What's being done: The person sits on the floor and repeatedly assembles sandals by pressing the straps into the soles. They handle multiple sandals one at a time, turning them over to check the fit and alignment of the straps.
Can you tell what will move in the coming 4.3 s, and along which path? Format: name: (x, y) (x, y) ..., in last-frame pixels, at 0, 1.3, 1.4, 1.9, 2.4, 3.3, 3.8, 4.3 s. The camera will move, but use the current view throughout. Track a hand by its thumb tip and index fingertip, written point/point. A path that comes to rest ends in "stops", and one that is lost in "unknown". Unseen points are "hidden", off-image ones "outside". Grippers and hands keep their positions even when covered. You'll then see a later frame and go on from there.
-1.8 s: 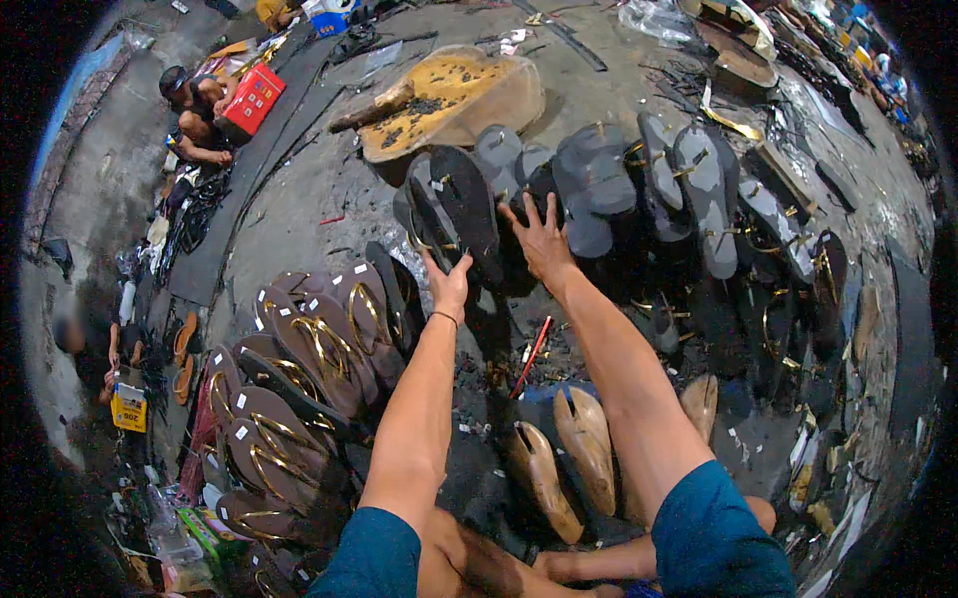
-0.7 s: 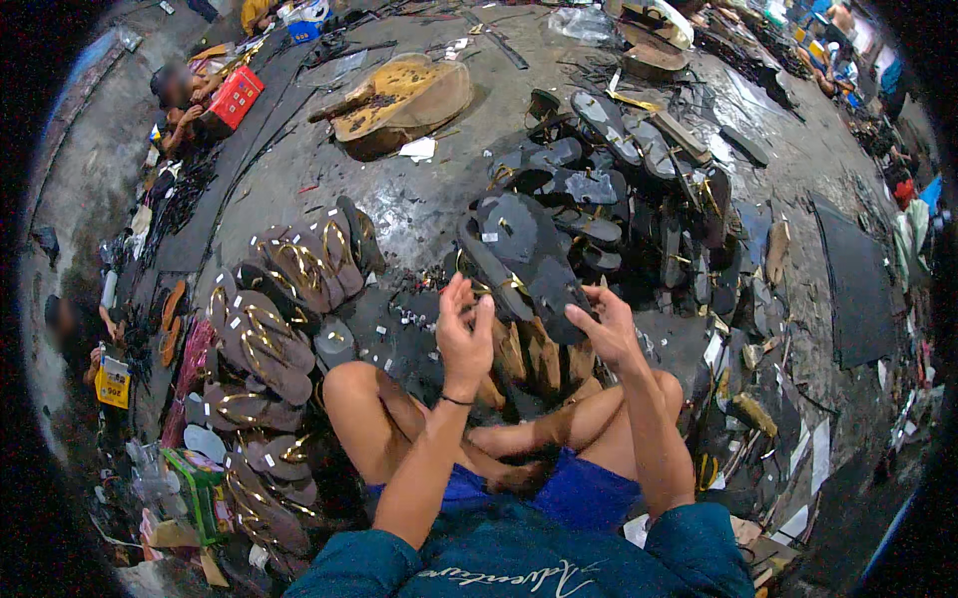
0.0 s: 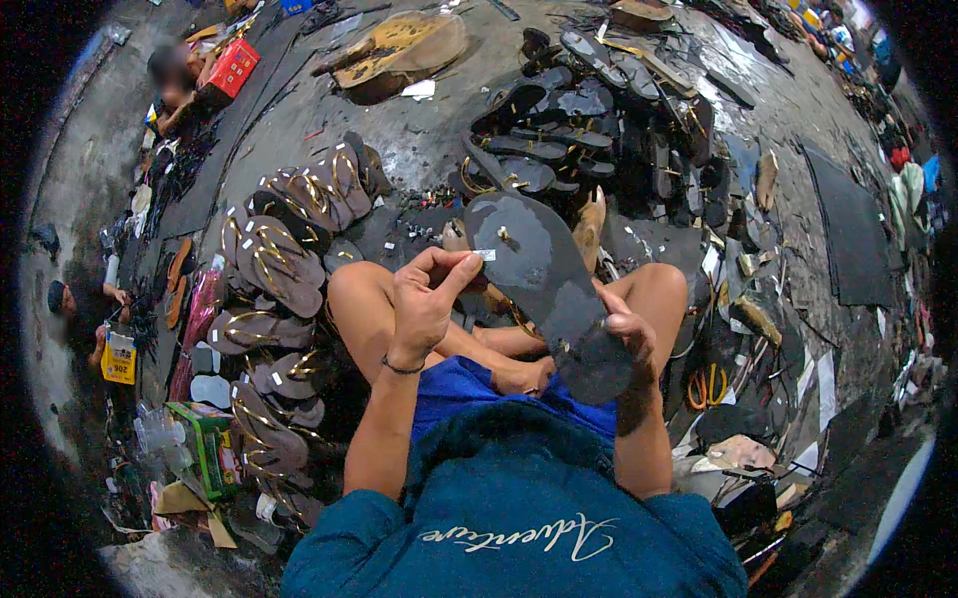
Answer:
brown sandal with gold straps: (542, 287) (547, 282) (553, 283) (572, 292) (563, 283) (492, 420) (450, 359) (452, 328)
wooden shoe last: (590, 229) (590, 229) (590, 229) (590, 229) (590, 229) (590, 229) (590, 229) (576, 250)
left hand: (474, 261)/(474, 260) (504, 263)/(500, 262) (495, 261)/(499, 262) (460, 230)/(458, 241) (453, 223)/(438, 219) (480, 436)/(490, 405) (441, 339)/(437, 319) (449, 325)/(464, 308)
right hand: (616, 321)/(562, 283) (547, 307)/(549, 297) (553, 303)/(555, 290) (574, 301)/(573, 290) (562, 294)/(561, 283) (548, 436)/(514, 404) (539, 251)/(559, 224) (584, 250)/(589, 235)

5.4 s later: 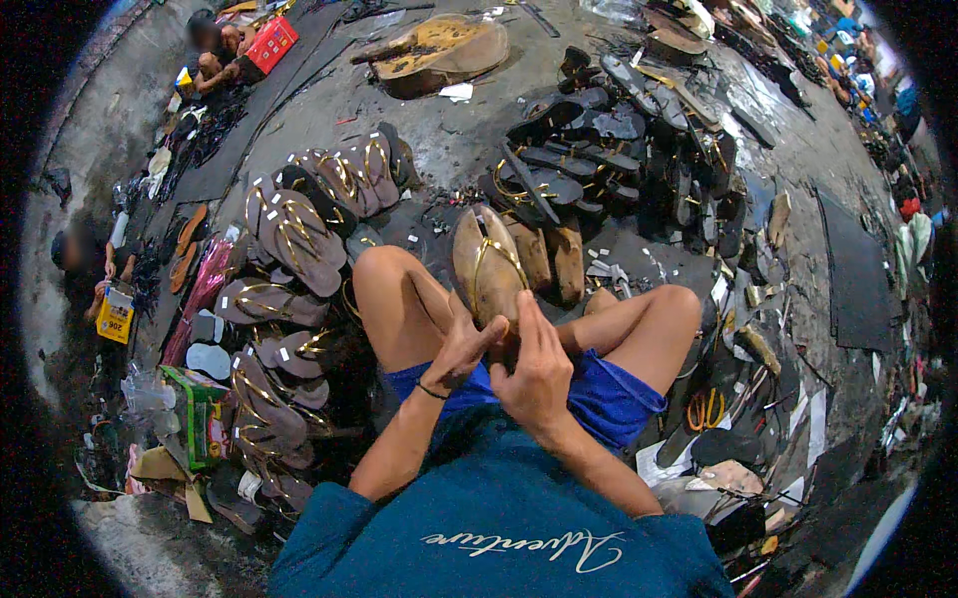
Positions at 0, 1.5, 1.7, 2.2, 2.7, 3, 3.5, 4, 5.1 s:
brown sandal with gold straps: (488, 277) (452, 279) (469, 283) (568, 387) (635, 367) (584, 371) (526, 328) (490, 310) (472, 231)
wooden shoe last: (491, 272) (491, 298) (513, 305) (598, 427) (654, 410) (606, 414) (561, 371) (521, 332) (617, 250)
left hand: (504, 316)/(480, 287) (535, 374)/(448, 279) (559, 410)/(459, 275) (532, 422)/(534, 438) (501, 417)/(500, 442) (538, 424)/(543, 439) (488, 398)/(480, 351) (460, 367)/(467, 322) (468, 270)/(468, 263)
right hand: (500, 345)/(529, 293) (501, 440)/(530, 351) (532, 456)/(542, 346) (642, 445)/(589, 394) (692, 438)/(648, 351) (639, 453)/(604, 350) (496, 402)/(538, 341) (530, 382)/(574, 322) (533, 221)/(551, 185)

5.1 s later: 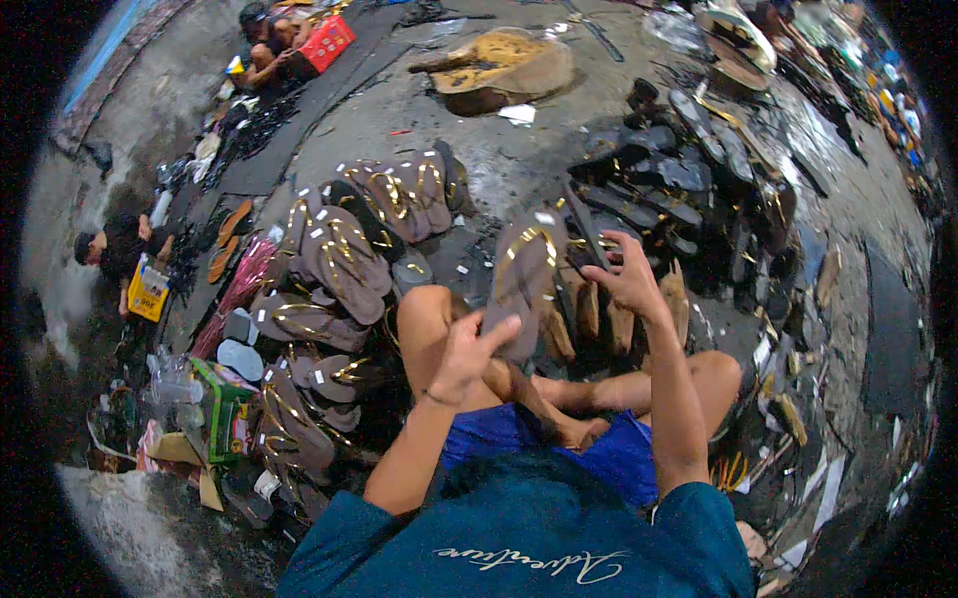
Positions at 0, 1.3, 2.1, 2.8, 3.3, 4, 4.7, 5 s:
brown sandal with gold straps: (522, 281) (517, 181) stops
brown sandal with gold straps: (585, 227) (545, 443) (513, 469) (496, 385) (471, 396) (536, 367) (547, 419) (546, 435)
wooden shoe last: (618, 326) (618, 326) (618, 326) (622, 373) (488, 406) (537, 386) (515, 440) (498, 461)
left hand: (515, 323)/(515, 313) (528, 454)/(543, 392) (494, 489)/(503, 474) (497, 371)/(518, 355) (438, 377)/(507, 367) (521, 411)/(529, 342) (463, 479)/(508, 400) (448, 541)/(481, 451)
right hand: (586, 272)/(607, 233) (628, 412)/(620, 353) (522, 505)/(523, 479) (646, 417)/(622, 401) (496, 463)/(529, 418) (555, 424)/(588, 373) (564, 478)/(548, 450) (567, 503)/(548, 519)

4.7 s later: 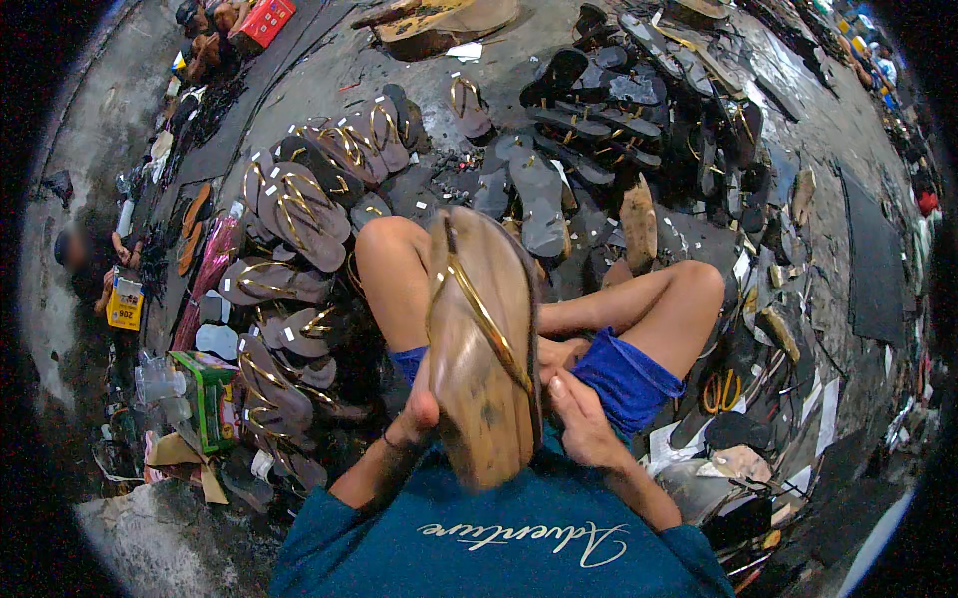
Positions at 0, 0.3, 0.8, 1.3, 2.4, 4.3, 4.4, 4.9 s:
brown sandal with gold straps: (516, 329) (520, 348) (438, 245) (586, 341) (569, 301) (460, 207) (393, 148) (378, 142)
brown sandal with gold straps: (537, 199) (537, 199) (537, 199) (537, 199) (537, 199) (537, 199) (527, 190) (471, 243)
wooden shoe last: (482, 351) (469, 379) (474, 286) (614, 371) (587, 335) (588, 227) stops
left hand: (434, 405)/(477, 321) (430, 480)/(456, 380) (505, 359)/(452, 265) (539, 346)/(531, 352) (517, 380)/(515, 325) (475, 228)/(472, 215) (399, 161)/(396, 158) (479, 253)/(456, 211)
right hand: (546, 397)/(526, 369) (553, 426)/(537, 446) (526, 409)/(563, 323) (664, 401)/(592, 314) (541, 380)/(567, 314) (542, 246)/(562, 212) (525, 254)/(541, 220) (553, 341)/(553, 306)

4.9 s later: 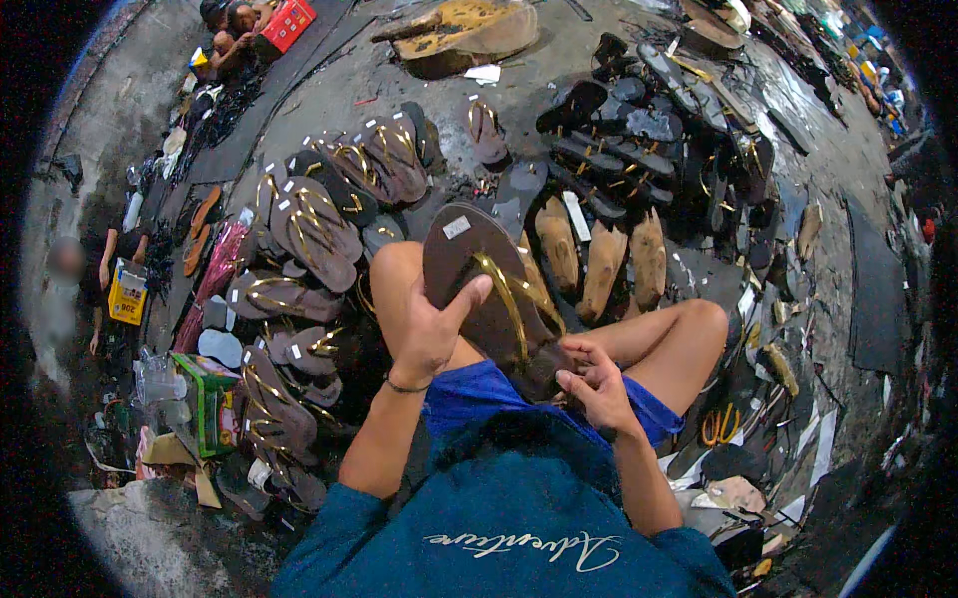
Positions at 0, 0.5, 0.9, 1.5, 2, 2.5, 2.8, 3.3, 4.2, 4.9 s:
brown sandal with gold straps: (491, 296) (498, 439) (478, 359) (473, 328) (456, 337) (446, 313) (488, 291) (520, 344) (451, 291) (581, 406)
wooden shoe last: (648, 260) (648, 260) (648, 260) (587, 327) (487, 379) (470, 326) (498, 289) (509, 366) (494, 328) (607, 446)
left hand: (492, 291)/(470, 246) (485, 458)/(495, 424) (473, 377)/(462, 350) (469, 322)/(487, 308) (414, 338)/(477, 321) (436, 319)/(471, 303) (506, 324)/(507, 300) (462, 431)/(501, 338) (537, 431)/(453, 298) (549, 425)/(550, 431)
right hand: (559, 376)/(560, 341) (540, 462)/(522, 415) (544, 342)/(548, 308) (626, 381)/(607, 356) (513, 439)/(537, 380) (483, 381)/(512, 334) (505, 369)/(539, 309) (552, 418)/(536, 391) (554, 423)/(558, 364) (647, 475)/(600, 402)

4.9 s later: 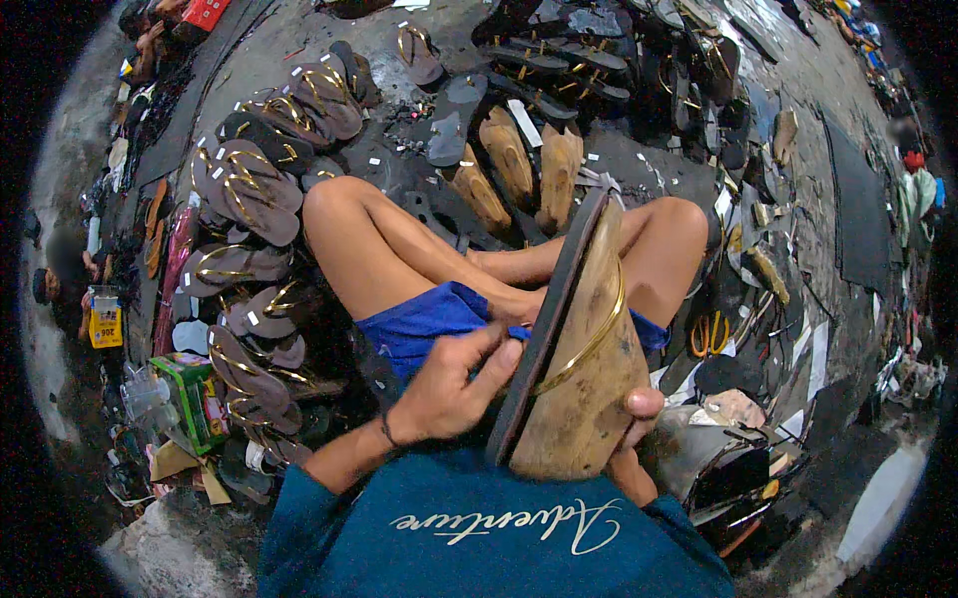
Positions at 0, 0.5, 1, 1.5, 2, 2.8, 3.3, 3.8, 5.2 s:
brown sandal with gold straps: (548, 321) (542, 324) (530, 249) (482, 261) (433, 158) (320, 110) (334, 95) stops
brown sandal with gold straps: (455, 118) (455, 118) (455, 118) (455, 118) (455, 118) (453, 104) (417, 149) (475, 355) (424, 255)
wooden shoe last: (587, 366) (585, 366) (547, 323) (515, 289) (556, 238) (618, 180) stops
wooden shoe last: (558, 175) (558, 175) (558, 175) (558, 175) (558, 175) (558, 175) (558, 175) (558, 175) (543, 208)
left hand: (513, 347)/(518, 355) (488, 400)/(497, 415) (474, 363)/(466, 281) (450, 369)/(441, 294) (376, 121)/(441, 102) (312, 122)/(316, 117) (374, 179)/(359, 156) (458, 373)/(462, 335) (416, 234)/(441, 219)
right hand: (636, 399)/(572, 317) (637, 431)/(576, 342) (530, 357)/(539, 277) (489, 348)/(542, 250) (585, 280)/(596, 246) (429, 160)/(442, 127) (478, 201)/(475, 167) (534, 380)/(487, 339) (586, 243)/(560, 233)

